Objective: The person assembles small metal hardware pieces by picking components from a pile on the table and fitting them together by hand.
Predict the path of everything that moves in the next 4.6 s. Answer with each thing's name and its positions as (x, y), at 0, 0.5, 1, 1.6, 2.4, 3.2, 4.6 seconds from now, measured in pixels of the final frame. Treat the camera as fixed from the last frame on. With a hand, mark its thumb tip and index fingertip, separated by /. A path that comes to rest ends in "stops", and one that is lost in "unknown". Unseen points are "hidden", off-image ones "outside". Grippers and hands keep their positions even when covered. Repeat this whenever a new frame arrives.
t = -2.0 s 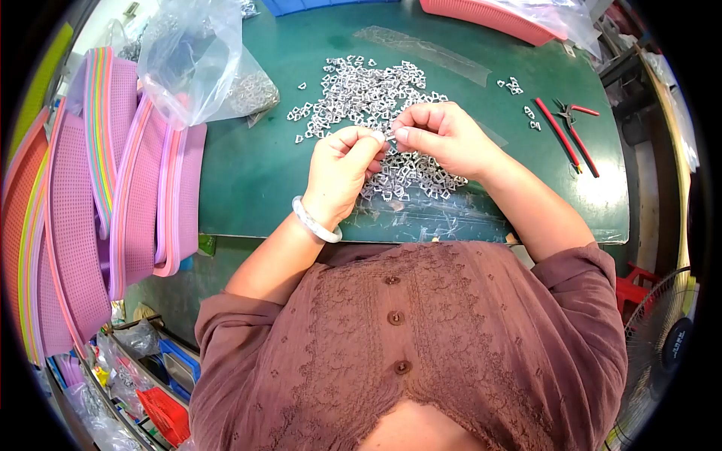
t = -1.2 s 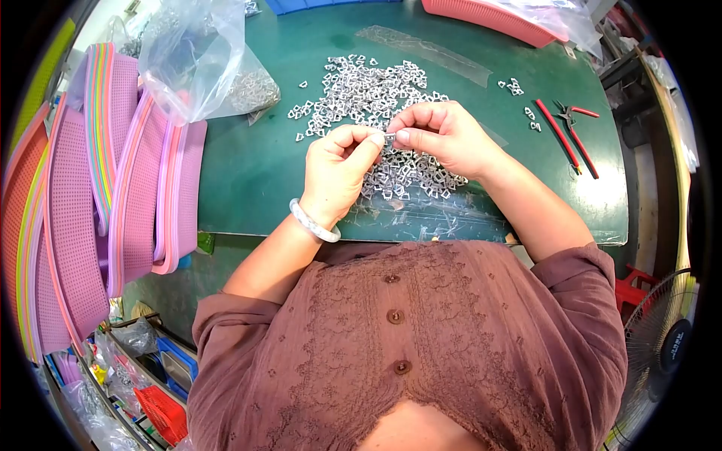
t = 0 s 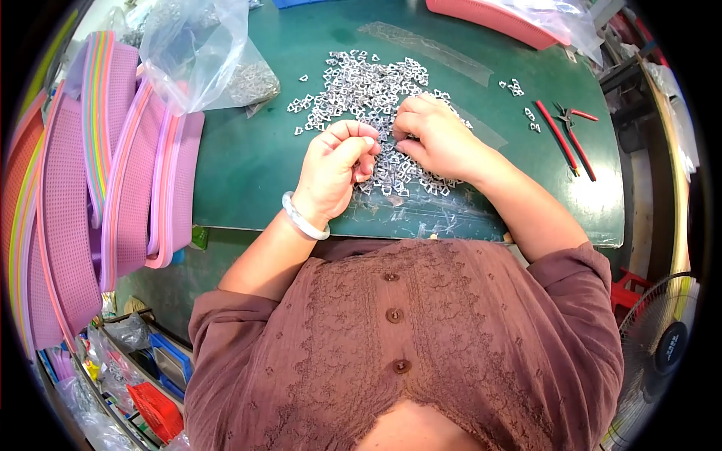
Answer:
left hand: (367, 140)/(373, 136) (388, 138)/(393, 139) (386, 140)/(390, 143) (385, 142)/(391, 142) (377, 135)/(385, 137) (367, 138)/(372, 136) (382, 141)/(383, 139)
right hand: (407, 142)/(404, 134) (400, 128)/(399, 131) (399, 129)/(399, 137) (400, 134)/(400, 137) (400, 135)/(398, 131) (404, 156)/(401, 151) (396, 133)/(393, 137)

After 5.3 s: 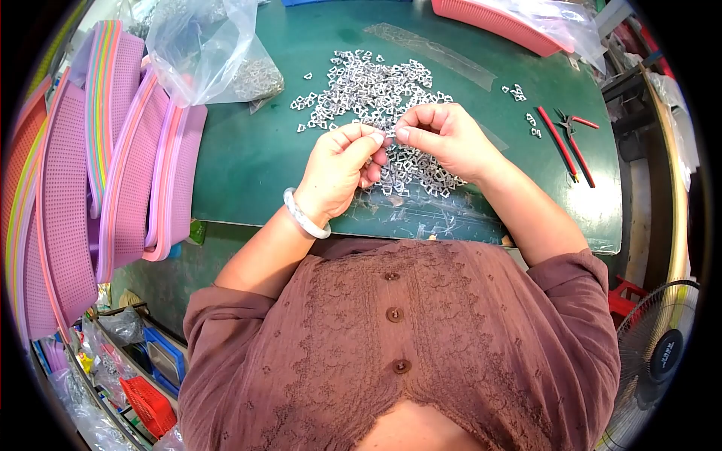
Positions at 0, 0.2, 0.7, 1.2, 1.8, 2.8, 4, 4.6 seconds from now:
small silver metal D-ring: (390, 134) (390, 134) (390, 138) (363, 143) hidden hidden hidden hidden
left hand: (378, 136)/(387, 141) (377, 135)/(386, 140) (376, 135)/(385, 138) (358, 135)/(367, 132) (373, 140)/(378, 138) (386, 139)/(388, 141) (382, 141)/(385, 138) (385, 143)/(390, 133)
right hand: (399, 134)/(398, 137) (400, 134)/(397, 135) (402, 136)/(397, 133) (408, 149)/(403, 142) (410, 155)/(408, 151) (399, 136)/(398, 141) (400, 134)/(398, 143) (401, 135)/(399, 133)

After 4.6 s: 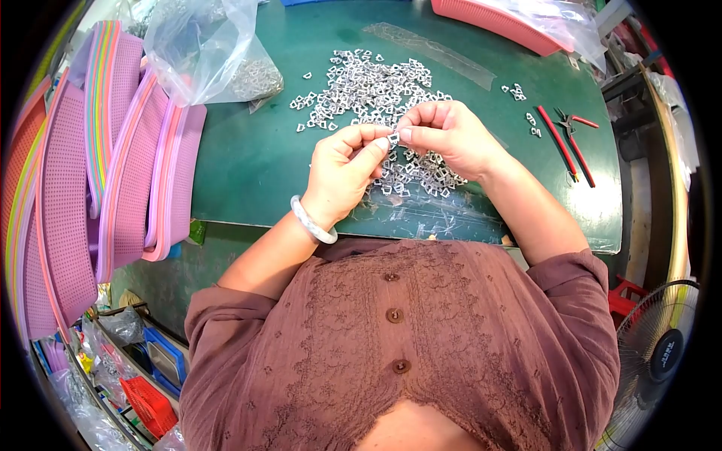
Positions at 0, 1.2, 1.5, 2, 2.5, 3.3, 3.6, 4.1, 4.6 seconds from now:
small silver metal D-ring: hidden hidden (391, 144) (390, 135) (393, 134) (391, 135) (392, 135) (377, 133) hidden
left hand: (386, 143)/(391, 133) (360, 132)/(369, 130) (378, 143)/(382, 143) (381, 139)/(384, 138) (383, 139)/(388, 136) (378, 137)/(386, 143) (378, 136)/(390, 145) (368, 129)/(373, 135) (361, 137)/(367, 132)
right hand: (402, 135)/(400, 133) (404, 155)/(400, 147) (401, 145)/(400, 140) (401, 133)/(397, 137) (401, 134)/(398, 139) (403, 133)/(397, 131) (403, 133)/(397, 131) (409, 132)/(404, 126) (413, 150)/(409, 150)

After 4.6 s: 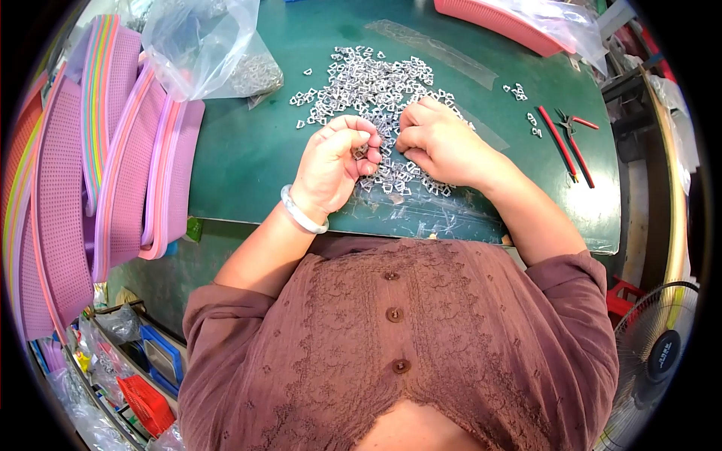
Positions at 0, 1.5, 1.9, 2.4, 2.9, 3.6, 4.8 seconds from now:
left hand: (362, 135)/(369, 129) (391, 126)/(394, 130) (391, 131)/(394, 135) (385, 126)/(392, 135) stops
right hand: (414, 149)/(410, 148) (408, 123)/(398, 104) (405, 122)/(402, 131) (406, 122)/(403, 131) (406, 127)/(401, 127) (405, 127)/(398, 122) (406, 128)/(401, 128)

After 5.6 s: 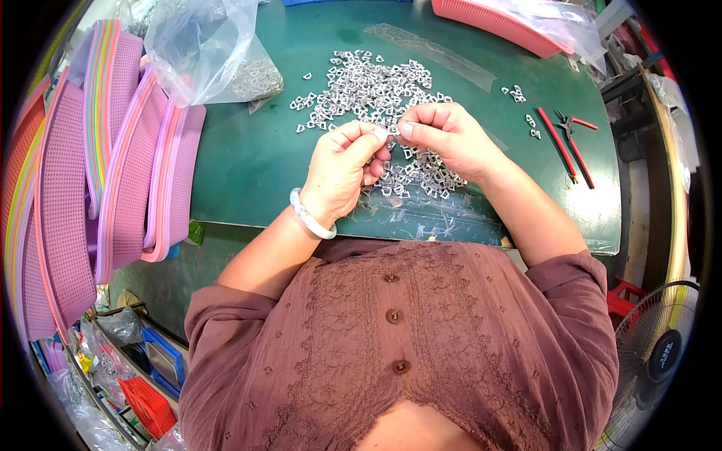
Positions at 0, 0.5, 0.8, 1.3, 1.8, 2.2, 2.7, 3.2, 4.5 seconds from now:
handful of assembled metal clasps: hidden hidden hidden (370, 158) (374, 160) (373, 159) (370, 155) (358, 148) hidden
left hand: (381, 133)/(385, 137) (380, 134)/(386, 139) (380, 133)/(386, 140) (376, 127)/(387, 141) (377, 125)/(393, 144) (376, 127)/(391, 144) (371, 126)/(385, 134) (360, 122)/(373, 127) (388, 135)/(389, 137)
right hand: (403, 131)/(398, 137) (402, 130)/(399, 137) (402, 131)/(398, 137) (403, 132)/(397, 130) (404, 132)/(396, 130) (404, 133)/(401, 132) (402, 137)/(400, 133) (411, 158)/(414, 151) (402, 131)/(398, 133)

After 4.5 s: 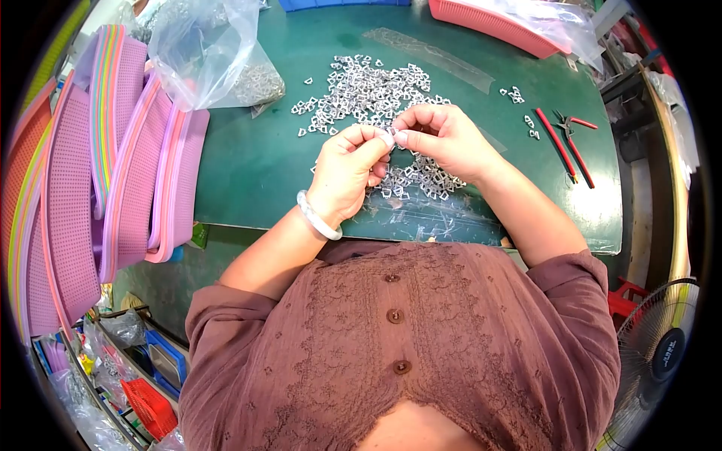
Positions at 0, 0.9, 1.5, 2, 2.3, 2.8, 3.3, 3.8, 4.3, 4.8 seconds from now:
small silver metal D-ring: (393, 135) (396, 144) (394, 139) (391, 139) (394, 141) (374, 125) (208, 18) hidden hidden hidden
handful of assembled metal clasps: hidden hidden hidden hidden hidden (355, 152) (196, 48) hidden hidden hidden
left hand: (387, 137)/(387, 140) (389, 142)/(392, 148) (386, 139)/(387, 147) (383, 141)/(388, 150) (383, 140)/(383, 144) (363, 125)/(366, 128) (197, 21)/(203, 24) (206, 43)/(201, 46) (233, 36)/(228, 25) (351, 125)/(351, 118)

